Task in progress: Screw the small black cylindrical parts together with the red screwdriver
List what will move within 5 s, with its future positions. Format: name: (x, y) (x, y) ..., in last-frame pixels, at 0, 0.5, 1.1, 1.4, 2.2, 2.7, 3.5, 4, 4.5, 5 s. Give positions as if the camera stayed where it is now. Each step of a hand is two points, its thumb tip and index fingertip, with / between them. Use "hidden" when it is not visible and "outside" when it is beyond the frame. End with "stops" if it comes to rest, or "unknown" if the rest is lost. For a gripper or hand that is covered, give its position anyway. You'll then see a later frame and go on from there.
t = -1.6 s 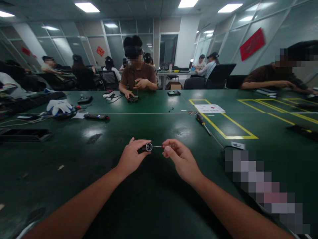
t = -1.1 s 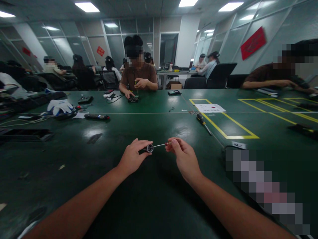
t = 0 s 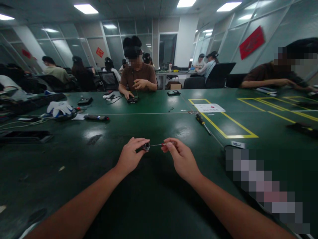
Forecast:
right hand: (167, 143)/(163, 142) (164, 144)/(161, 142) (167, 141)/(164, 142) (167, 143)/(163, 142) (170, 139)/(167, 141) (171, 138)/(168, 139) (167, 144)/(164, 142) (165, 146)/(162, 146) (164, 148)/(161, 147) (161, 150)/(157, 147)

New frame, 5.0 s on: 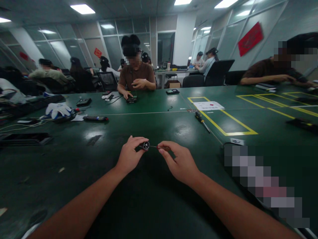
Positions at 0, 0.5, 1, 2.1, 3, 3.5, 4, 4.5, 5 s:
red screwdriver: (158, 147) (159, 146) (158, 147) (162, 145) (166, 141) (167, 140) (166, 141) (166, 142) (164, 145)
black cylinder with silver rim: (145, 145) (145, 146) (144, 146) (144, 146) (142, 144) (144, 150) (144, 149) (125, 137) (101, 129)
left hand: (146, 147)/(148, 141) (146, 149)/(149, 142) (145, 149)/(148, 141) (146, 149)/(149, 141) (145, 146)/(147, 137) (149, 152)/(149, 144) (150, 150)/(148, 149) (131, 135)/(130, 130) (110, 125)/(109, 125)
right hand: (160, 149)/(156, 147) (163, 148)/(160, 145) (161, 148)/(158, 146) (165, 142)/(162, 142) (169, 139)/(167, 139) (170, 139)/(168, 138) (169, 140)/(167, 139) (168, 140)/(166, 140) (167, 142)/(164, 142)

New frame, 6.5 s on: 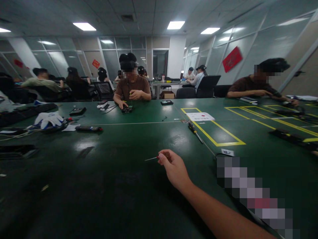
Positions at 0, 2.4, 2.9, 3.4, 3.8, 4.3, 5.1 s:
red screwdriver: (158, 157) (158, 159) (157, 159) (161, 154) (168, 153) (162, 158) (160, 160)
black cylinder with silver rim: hidden hidden hidden (49, 151) (128, 148) (146, 164) (144, 161)
right hand: (160, 154)/(158, 155) (159, 155)/(157, 157) (159, 155)/(157, 157) (162, 152)/(161, 151) (168, 147)/(168, 149) (167, 153)/(164, 151) (163, 158)/(160, 157)

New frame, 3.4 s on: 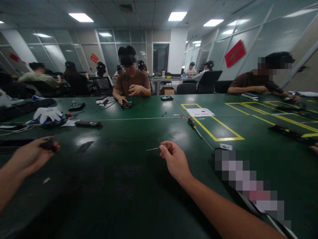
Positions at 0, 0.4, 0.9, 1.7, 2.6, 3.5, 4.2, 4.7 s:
red screwdriver: (160, 147) (167, 147) (161, 151) (158, 153) stops
black cylinder with silver rim: (48, 145) (127, 142) (145, 158) (143, 155) stops
left hand: (61, 141)/(64, 138) (128, 137)/(131, 138) (149, 161)/(151, 156) (147, 158)/(148, 150) stops
right hand: (160, 146)/(160, 145) (167, 140)/(166, 143) (165, 146)/(163, 145) (162, 151)/(159, 150) (161, 153)/(158, 151) stops

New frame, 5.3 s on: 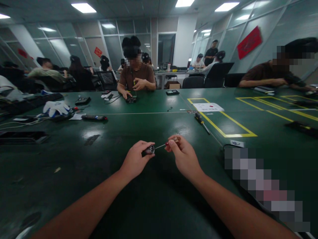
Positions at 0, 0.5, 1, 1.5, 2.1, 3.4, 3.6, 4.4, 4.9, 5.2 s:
red screwdriver: (167, 144) (166, 146) (173, 140) (178, 135) (176, 136) (174, 137) stops
left hand: (151, 154)/(155, 144) (151, 155)/(155, 145) (151, 153)/(153, 143) (153, 154)/(158, 146) (161, 146)/(161, 147) unknown
right hand: (169, 140)/(167, 141) (168, 140)/(166, 142) (177, 134)/(175, 137) (180, 133)/(178, 132) (180, 134)/(177, 133) (176, 134)/(174, 135) stops

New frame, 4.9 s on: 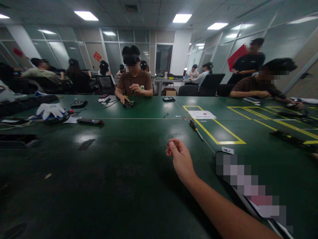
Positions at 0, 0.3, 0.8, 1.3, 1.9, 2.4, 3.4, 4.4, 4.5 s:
red screwdriver: (168, 144) (168, 143) (171, 149) (174, 147) (169, 148) (166, 151) stops
black cylinder with silver rim: hidden hidden (132, 142) (155, 154) (155, 153) (154, 154) stops
right hand: (170, 141)/(168, 141) (169, 141)/(169, 140) (168, 141)/(169, 145) (179, 141)/(176, 141) (170, 148)/(169, 145) (168, 148)/(166, 147) stops

